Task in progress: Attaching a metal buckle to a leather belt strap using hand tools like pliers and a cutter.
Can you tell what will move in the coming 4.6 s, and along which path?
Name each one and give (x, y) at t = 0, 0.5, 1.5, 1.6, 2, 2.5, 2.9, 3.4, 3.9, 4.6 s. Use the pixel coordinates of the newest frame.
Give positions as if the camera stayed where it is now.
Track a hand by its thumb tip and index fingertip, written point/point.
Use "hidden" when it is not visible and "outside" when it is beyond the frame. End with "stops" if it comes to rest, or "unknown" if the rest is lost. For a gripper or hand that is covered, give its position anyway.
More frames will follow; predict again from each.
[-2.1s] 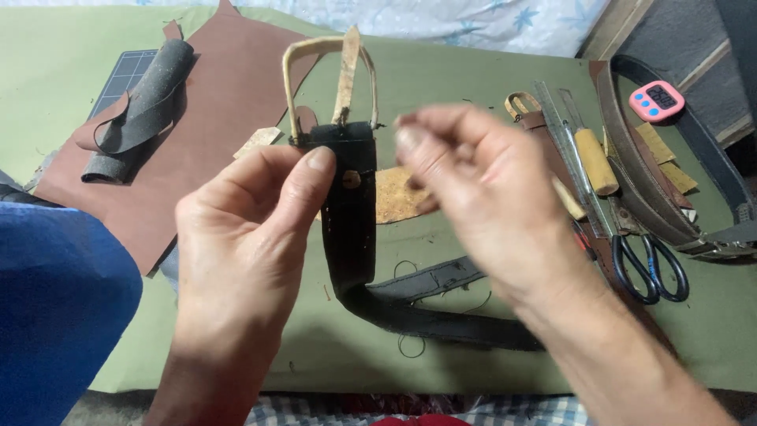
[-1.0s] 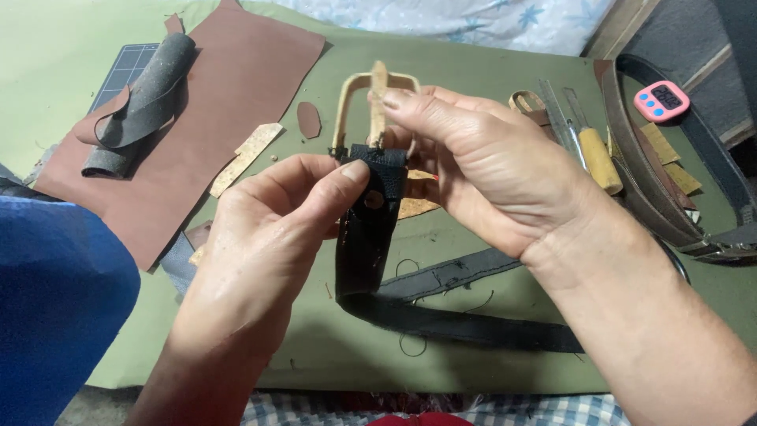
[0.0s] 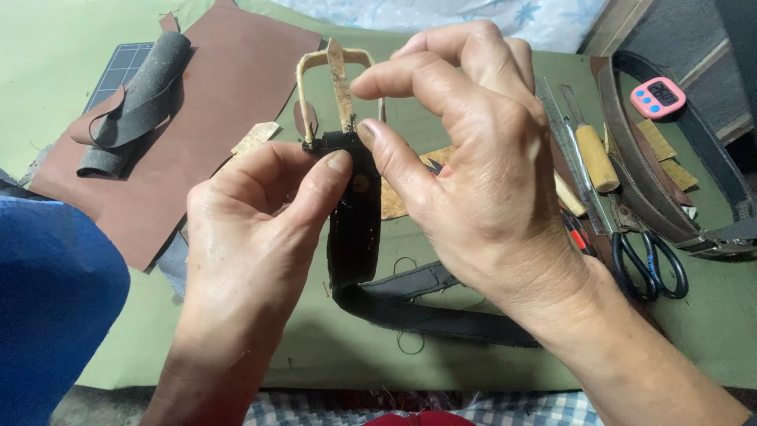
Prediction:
black leather belt with tan buckle: (355, 231) (359, 229) (426, 159) (420, 154) (406, 176) (413, 152) (399, 149) (360, 111) (353, 152) (422, 231)
left hand: (344, 156)/(340, 182) (344, 152)/(341, 176) outside outside outside outside outside outside outside (416, 237)/(398, 174)
right hand: (368, 123)/(366, 85) (407, 99)/(396, 90) (409, 161)/(400, 174) (407, 170)/(401, 178) (400, 194)/(389, 218) (464, 178)/(421, 214) (473, 204)/(464, 228) (494, 181)/(482, 193) (505, 249)/(503, 279) (447, 185)/(394, 224)

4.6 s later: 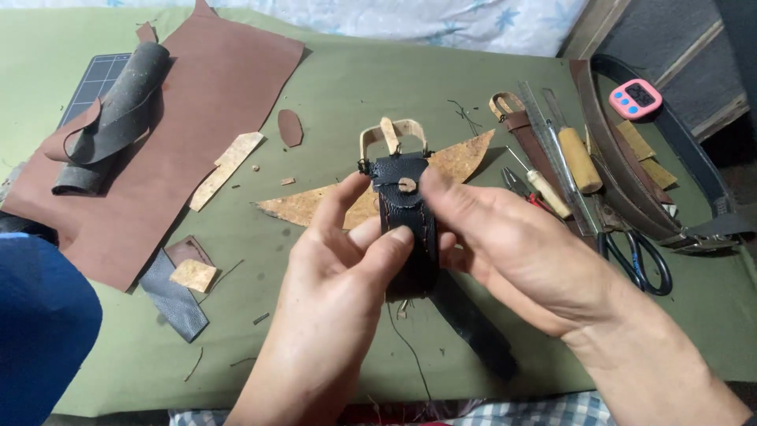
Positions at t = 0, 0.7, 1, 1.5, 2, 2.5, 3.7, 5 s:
black leather belt with tan buckle: (409, 225) (410, 239) (402, 222) (399, 224) (401, 225) (388, 223) (396, 226) (396, 225)
left hand: (404, 230)/(384, 169) (402, 227)/(393, 178) (382, 193)/(392, 184) (381, 188)/(394, 185) (384, 187)/(393, 195) (370, 170)/(384, 194) (382, 177)/(389, 189) (377, 174)/(384, 190)
right hand: (432, 177)/(382, 219) (411, 223)/(373, 204) (403, 234)/(366, 206) (424, 164)/(404, 175) (424, 164)/(398, 178) (427, 137)/(429, 112) (415, 143)/(413, 133) (417, 139)/(423, 129)

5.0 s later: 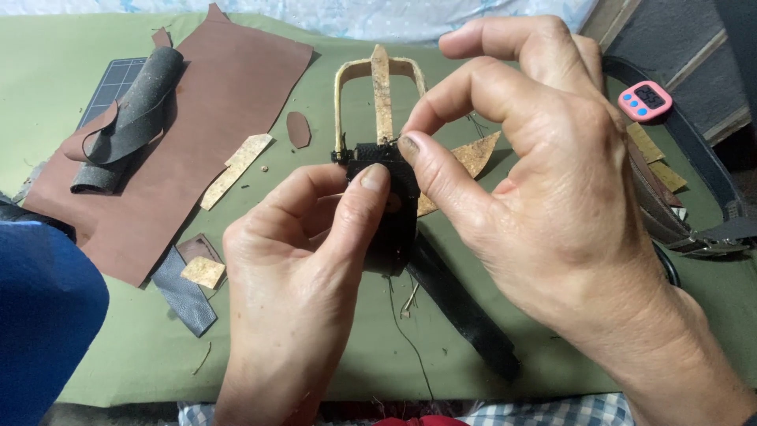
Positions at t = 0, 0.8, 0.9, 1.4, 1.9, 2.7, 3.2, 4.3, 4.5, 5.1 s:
black leather belt with tan buckle: (396, 222) (389, 221) (389, 221) (389, 224) (390, 226) (402, 217) (409, 231) (413, 236) stops
left hand: (378, 172)/(385, 188) (370, 165)/(383, 189) (371, 168)/(385, 184) (372, 165)/(391, 203) (374, 167)/(395, 205) (385, 173)/(384, 204) (398, 187)/(408, 205) (401, 192)/(406, 192) (403, 175)/(414, 197) (403, 183)/(399, 200)
right hand: (417, 138)/(422, 128) (412, 134)/(418, 108) (406, 137)/(409, 94) (411, 138)/(417, 123) (411, 138)/(394, 121) (557, 247)/(566, 232) (577, 134)/(563, 121) (425, 131)/(415, 114) (424, 128)/(420, 106) (419, 140)/(412, 109)

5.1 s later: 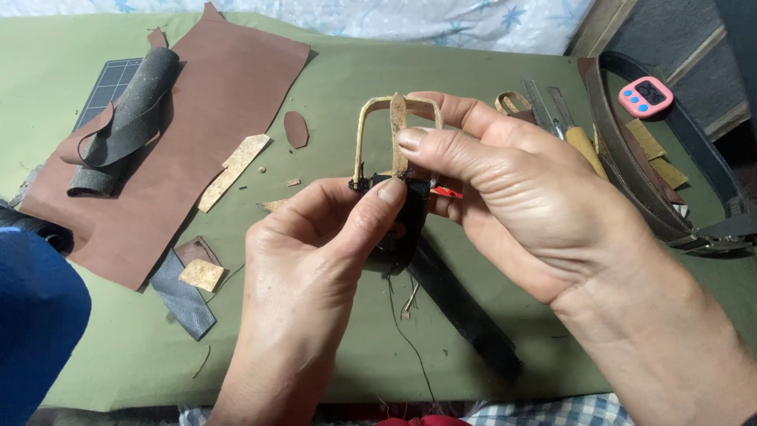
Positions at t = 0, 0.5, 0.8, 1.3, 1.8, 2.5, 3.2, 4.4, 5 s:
black leather belt with tan buckle: (400, 240) (388, 241) (381, 237) (370, 231) (372, 230) (362, 226) (373, 229) (372, 236) (369, 238)
red thread snips: (442, 191) (442, 191) (442, 191) (442, 191) (459, 199) (409, 152) hidden hidden hidden
left hand: (394, 185)/(390, 202) (376, 187)/(379, 216) (360, 185)/(367, 217) (330, 178)/(348, 178) (337, 177)/(352, 180) (337, 172)/(355, 177) (351, 179)/(367, 169) (357, 183)/(374, 170) (360, 185)/(368, 166)
right hand: (410, 141)/(404, 109) (469, 152)/(462, 128) (587, 232)/(592, 226) (498, 214)/(499, 208) (457, 212)/(465, 205) (467, 166)/(422, 160) (460, 198)/(422, 186) (479, 188)/(430, 181) (481, 187)/(449, 182)

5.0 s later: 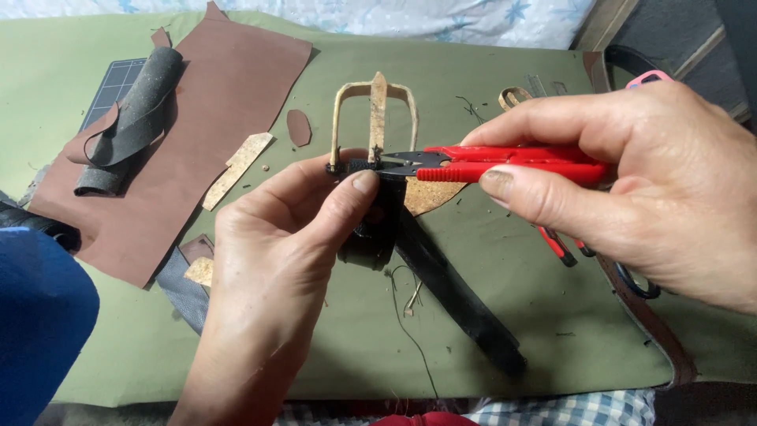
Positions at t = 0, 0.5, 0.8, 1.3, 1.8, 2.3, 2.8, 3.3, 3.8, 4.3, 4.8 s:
right hand: (491, 178)/(458, 173) (495, 173)/(442, 171) (495, 168)/(444, 161) (479, 175)/(437, 172) (484, 170)/(441, 169) (482, 173)/(431, 170) (485, 169)/(440, 168) (492, 161)/(444, 158) (492, 168)/(456, 164) (476, 187)/(435, 177) (478, 182)/(436, 180)

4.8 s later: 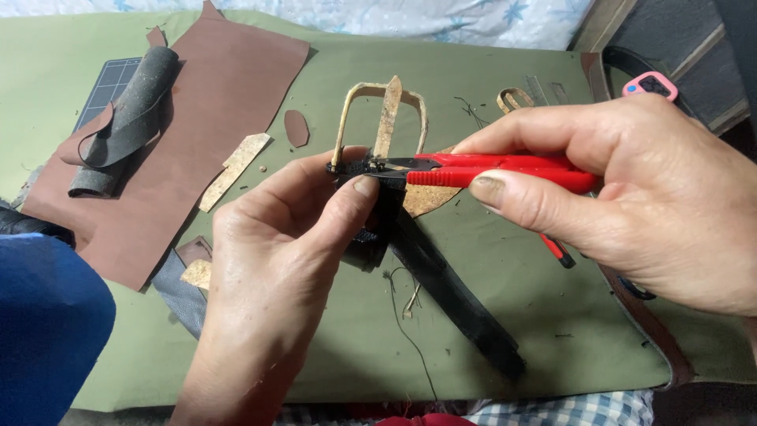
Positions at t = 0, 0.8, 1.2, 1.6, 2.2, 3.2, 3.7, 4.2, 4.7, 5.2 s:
black leather belt with tan buckle: (376, 233) (380, 233) (378, 232) (357, 222) (355, 221) (375, 223) (381, 231) (371, 223) (360, 214) (360, 216)
red thread snips: (473, 170) (475, 166) (494, 86) (495, 138) (506, 209) hidden hidden hidden hidden hidden
left hand: (368, 181)/(376, 154) (372, 183)/(379, 157) (367, 183)/(373, 154) (335, 162)/(363, 153) (332, 164)/(350, 155) (363, 165)/(361, 134) (371, 180)/(368, 138) (356, 166)/(331, 124) (349, 158)/(293, 103) (348, 157)/(296, 105)
right hand: (479, 184)/(436, 181) (482, 176)/(429, 165) (524, 110)/(473, 80) (503, 159)/(495, 143) (503, 211)/(518, 185) (408, 152)/(364, 110) (409, 157)/(355, 129) (401, 173)/(388, 152) (386, 129)/(361, 106) (375, 140)/(362, 130)

